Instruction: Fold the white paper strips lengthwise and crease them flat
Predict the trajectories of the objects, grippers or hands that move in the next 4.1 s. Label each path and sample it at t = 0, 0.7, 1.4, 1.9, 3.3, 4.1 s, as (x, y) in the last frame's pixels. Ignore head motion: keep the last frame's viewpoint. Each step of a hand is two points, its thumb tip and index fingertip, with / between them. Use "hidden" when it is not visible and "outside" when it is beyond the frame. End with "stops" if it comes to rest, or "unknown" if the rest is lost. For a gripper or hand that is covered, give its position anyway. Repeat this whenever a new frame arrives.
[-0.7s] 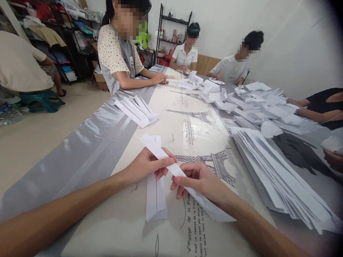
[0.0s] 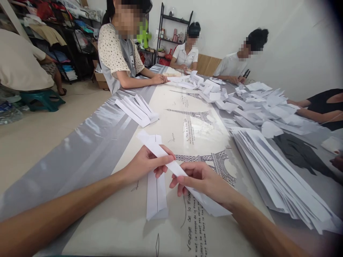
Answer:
long white paper strip: (174, 166) (163, 147) (164, 151) (173, 169) (169, 169) (163, 161)
left hand: (174, 158)/(174, 161) (158, 139)/(158, 142) (165, 145)/(166, 149) (174, 161)/(175, 165) (173, 171)/(175, 170) (173, 164)/(171, 166)
right hand: (176, 179)/(172, 184) (199, 153)/(195, 163) (216, 163)/(187, 152) (176, 180)/(174, 186) (177, 175)/(174, 191) (179, 173)/(176, 193)

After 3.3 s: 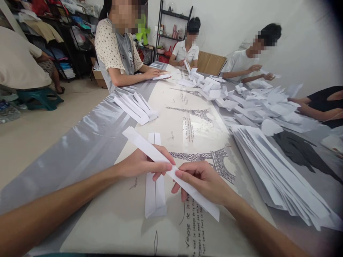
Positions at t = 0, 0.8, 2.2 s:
long white paper strip: (167, 166) (161, 158) (142, 140)
left hand: (172, 168)/(173, 167) (172, 161)/(170, 163) (169, 153)/(153, 165)
right hand: (176, 172)/(173, 188) (178, 171)/(174, 190) (175, 170)/(173, 179)

